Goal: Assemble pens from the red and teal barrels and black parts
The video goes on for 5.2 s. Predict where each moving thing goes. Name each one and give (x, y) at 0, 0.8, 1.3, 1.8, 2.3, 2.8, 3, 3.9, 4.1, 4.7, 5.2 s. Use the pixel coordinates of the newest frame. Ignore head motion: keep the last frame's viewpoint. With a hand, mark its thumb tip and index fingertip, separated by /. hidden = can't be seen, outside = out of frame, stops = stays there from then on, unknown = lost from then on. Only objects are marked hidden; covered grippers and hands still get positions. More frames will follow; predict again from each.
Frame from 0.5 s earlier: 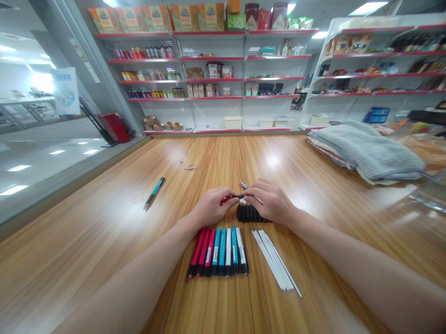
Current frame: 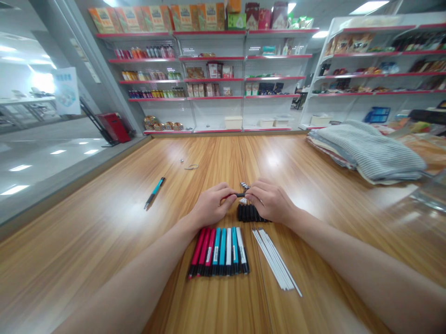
red pen with black grip: (227, 198) (228, 196) (228, 194) (236, 183) (235, 185) (236, 187) (236, 187) (236, 184) (223, 181) (175, 187) (145, 190)
left hand: (236, 198)/(239, 197) (234, 196)/(238, 195) (234, 196)/(236, 195) (219, 177)/(222, 180) (218, 178)/(220, 189) (222, 183)/(219, 192) (223, 184)/(221, 187) (221, 184)/(221, 182) (207, 168)/(209, 172) unknown
right hand: (249, 197)/(249, 199) (249, 196)/(252, 200) (251, 195)/(253, 200) (257, 188)/(263, 198) (258, 189)/(266, 199) (257, 190)/(265, 199) (258, 190)/(266, 199) (257, 189)/(264, 198) (254, 192)/(254, 186) (259, 186)/(255, 184) (260, 186)/(256, 186)

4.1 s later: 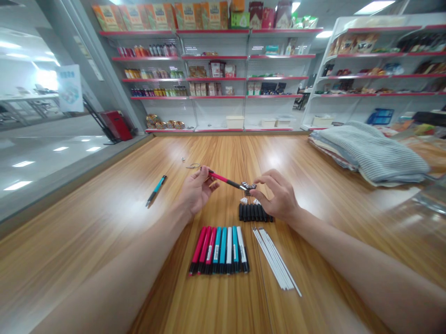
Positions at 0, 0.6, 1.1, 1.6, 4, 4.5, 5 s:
red pen with black grip: (224, 180) (175, 185) (147, 188) (148, 188) hidden hidden hidden
right hand: (255, 191)/(255, 185) (260, 186)/(256, 184) (261, 186)/(257, 186) (260, 187)/(256, 188) (264, 187)/(261, 188) stops

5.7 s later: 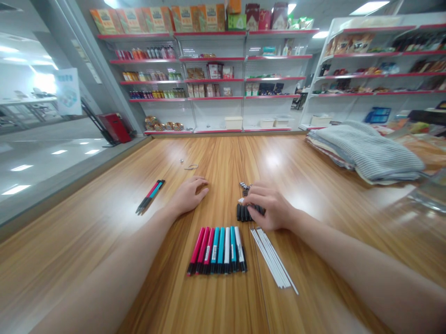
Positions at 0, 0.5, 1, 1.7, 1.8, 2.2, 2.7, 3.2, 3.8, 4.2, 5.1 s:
white pen barrel with black end: (240, 248) (241, 250) (241, 250) (238, 250) (239, 249) (238, 249) (239, 200) (239, 191) (237, 191) (234, 191) (234, 193)
left hand: (208, 189)/(210, 185) (208, 189)/(210, 185) (208, 189)/(210, 185) (208, 189)/(210, 185) (208, 189)/(210, 185) (207, 189)/(210, 185) (214, 184)/(219, 184) (229, 193)/(233, 195) (227, 194)/(230, 193) stops
right hand: (253, 208)/(247, 208) (251, 235)/(242, 243) (248, 237)/(240, 243) (245, 236)/(240, 238) (245, 237)/(240, 238) (244, 239)/(240, 238) (251, 198)/(247, 199) (249, 193)/(244, 191) (252, 190)/(248, 188) (264, 179)/(262, 183) (257, 190)/(257, 191)

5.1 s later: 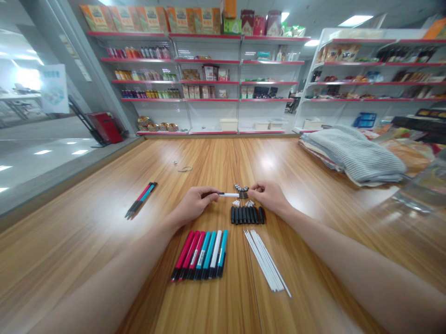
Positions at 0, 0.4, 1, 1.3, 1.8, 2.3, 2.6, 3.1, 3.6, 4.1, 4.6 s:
white pen barrel with black end: (228, 195) (223, 193) (211, 191) (213, 197) (213, 197) (208, 203) (206, 201) (215, 186) (214, 190) (221, 191) (227, 194)
left hand: (218, 195)/(222, 196) (218, 193)/(219, 190) (211, 185)/(212, 186) (216, 192)/(210, 185) (216, 192)/(211, 187) (218, 195)/(215, 192) (213, 188)/(213, 182) (208, 185)/(209, 182) (210, 192)/(212, 190) (213, 192)/(216, 192) (218, 196)/(222, 194)
right hand: (251, 192)/(251, 193) (250, 191)/(251, 193) (251, 199)/(256, 201) (251, 200)/(257, 201) (250, 198)/(257, 201) (251, 196)/(260, 198) (253, 201)/(258, 202) (255, 200)/(258, 202) (256, 198)/(258, 199) (254, 187)/(254, 189) (244, 196)/(242, 196)

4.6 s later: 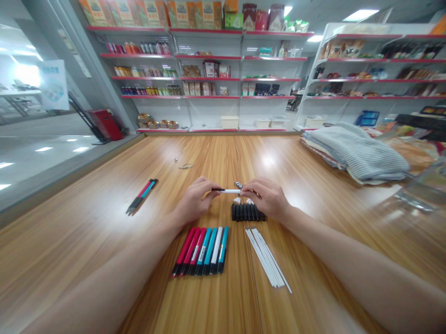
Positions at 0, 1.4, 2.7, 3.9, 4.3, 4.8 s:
white pen barrel with black end: (228, 191) (214, 181) (217, 191) (224, 192) stops
white ink refill: (273, 261) (286, 260) (244, 191) (241, 185) (241, 194) (237, 193)
left hand: (219, 193)/(223, 191) (214, 187)/(214, 185) (216, 192)/(221, 191) (216, 197)/(220, 197) (216, 197)/(221, 197) (224, 196)/(228, 195)
right hand: (245, 193)/(243, 193) (284, 254)/(289, 246) (250, 194)/(250, 193) (247, 187)/(247, 185) (247, 194)/(247, 195) (246, 195)/(248, 200)

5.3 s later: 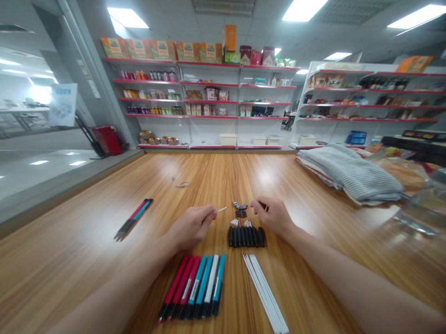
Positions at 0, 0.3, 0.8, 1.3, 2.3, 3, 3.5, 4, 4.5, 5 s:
white ink refill: (221, 210) (220, 212) (225, 207) (223, 211) (223, 214) (223, 213) (223, 213) (224, 212) (223, 212) (226, 218)
small metal spring: hidden hidden hidden hidden hidden hidden hidden (246, 212) (253, 213) (238, 218)
right hand: (253, 202)/(254, 212) (252, 205)/(250, 206) (253, 205)/(249, 205) (252, 208)/(249, 209) (250, 212)/(248, 212) (249, 213)/(249, 213) (251, 211)/(249, 213) (252, 213)/(248, 214) (256, 213)/(259, 216) (243, 215)/(244, 218)

